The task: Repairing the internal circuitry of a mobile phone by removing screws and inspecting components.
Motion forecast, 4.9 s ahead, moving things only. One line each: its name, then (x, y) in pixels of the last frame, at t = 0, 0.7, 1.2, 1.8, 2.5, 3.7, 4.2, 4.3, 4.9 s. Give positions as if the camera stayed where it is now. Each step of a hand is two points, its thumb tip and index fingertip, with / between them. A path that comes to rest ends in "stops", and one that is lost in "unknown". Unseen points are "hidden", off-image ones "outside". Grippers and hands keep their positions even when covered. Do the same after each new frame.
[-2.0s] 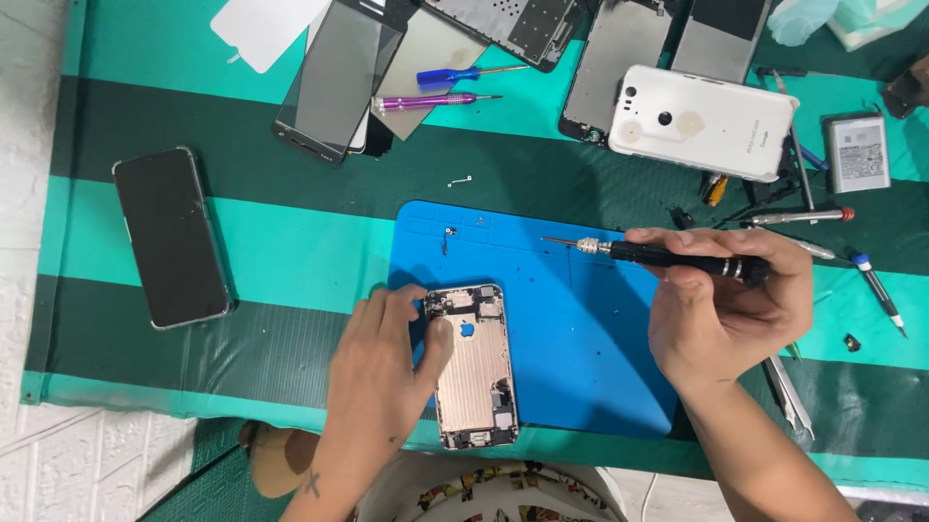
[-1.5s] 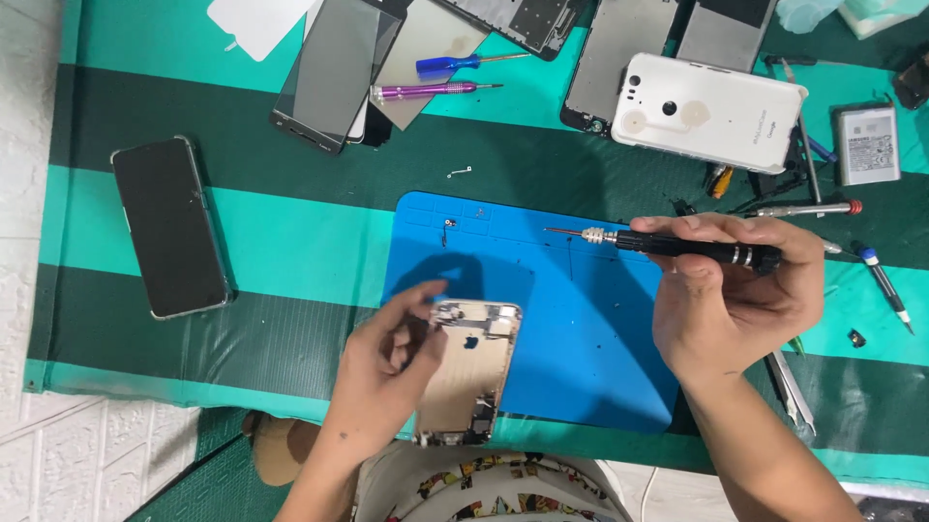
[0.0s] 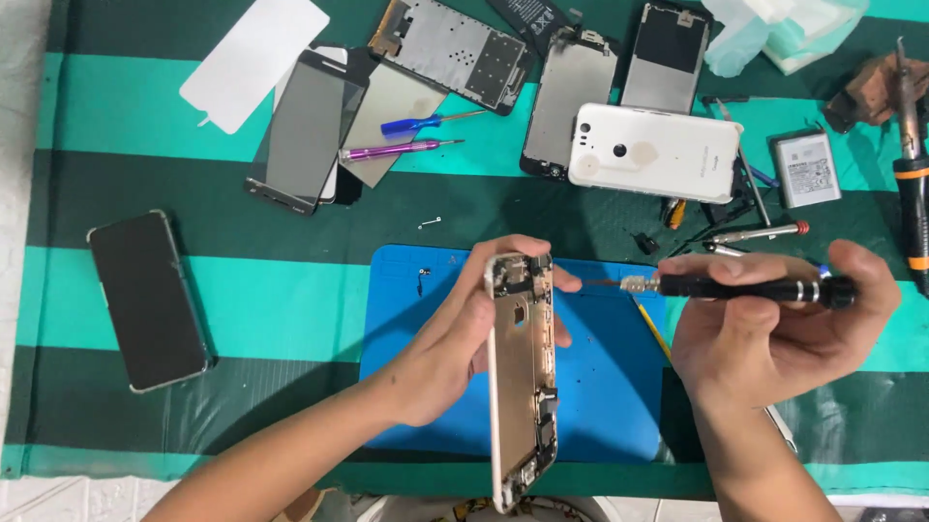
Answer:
gold opened iPhone rear housing: (521, 380) (491, 393) (487, 392) (483, 389) (466, 376) (438, 363) stops
black precision screwdriver with silver rings: (729, 289) (616, 328) (592, 334) (587, 335) (586, 337) (607, 342) (612, 350) stops
left hand: (481, 300)/(542, 250) (516, 326)/(555, 299) (518, 325)/(552, 304) (510, 319)/(551, 302) (496, 289)/(549, 302) (487, 281)/(557, 316) (482, 282)/(562, 324) stops
right hand: (757, 299)/(833, 252) (632, 340)/(662, 304) (609, 355)/(626, 319) (601, 356)/(612, 320) (605, 358)/(614, 324) (632, 353)/(649, 329) (633, 370)/(650, 347) stops

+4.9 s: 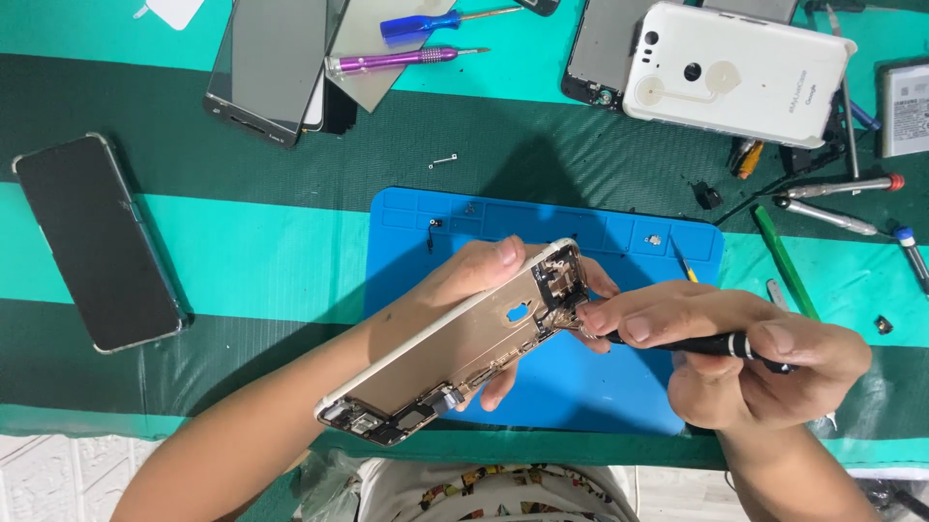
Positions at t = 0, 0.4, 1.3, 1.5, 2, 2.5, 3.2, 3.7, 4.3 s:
gold opened iPhone rear housing: (453, 345) (453, 346) (458, 350) (458, 351) (464, 359) (473, 374) stops
black precision screwdriver with silver rings: (682, 342) (681, 340) (685, 326) (684, 325) (684, 325) (663, 334) (652, 331) (647, 329) (645, 325)
left hand: (515, 244)/(609, 295) (520, 251)/(609, 301) (527, 259)/(605, 299) (529, 263)/(602, 304) (540, 275)/(606, 297) (550, 292)/(598, 285) stops
right hand: (704, 371)/(738, 336) (715, 362)/(755, 329) (721, 344)/(764, 306) (721, 342)/(764, 303) (721, 344)/(765, 306) (695, 354)/(725, 316) (678, 344)/(697, 322) (676, 339)/(695, 320) (676, 336)/(694, 310)

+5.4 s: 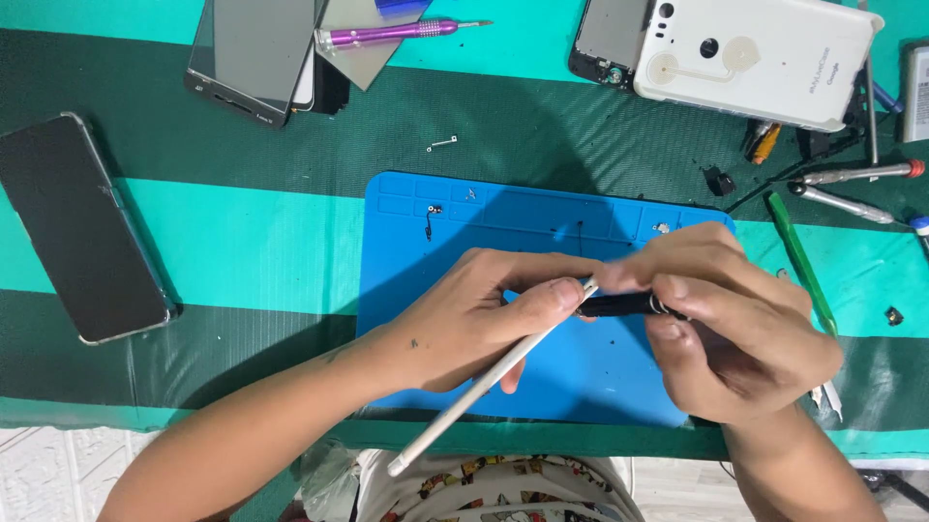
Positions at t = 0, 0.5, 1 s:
right hand: (664, 317)/(660, 290) (641, 326)/(640, 312) (625, 332)/(633, 306)

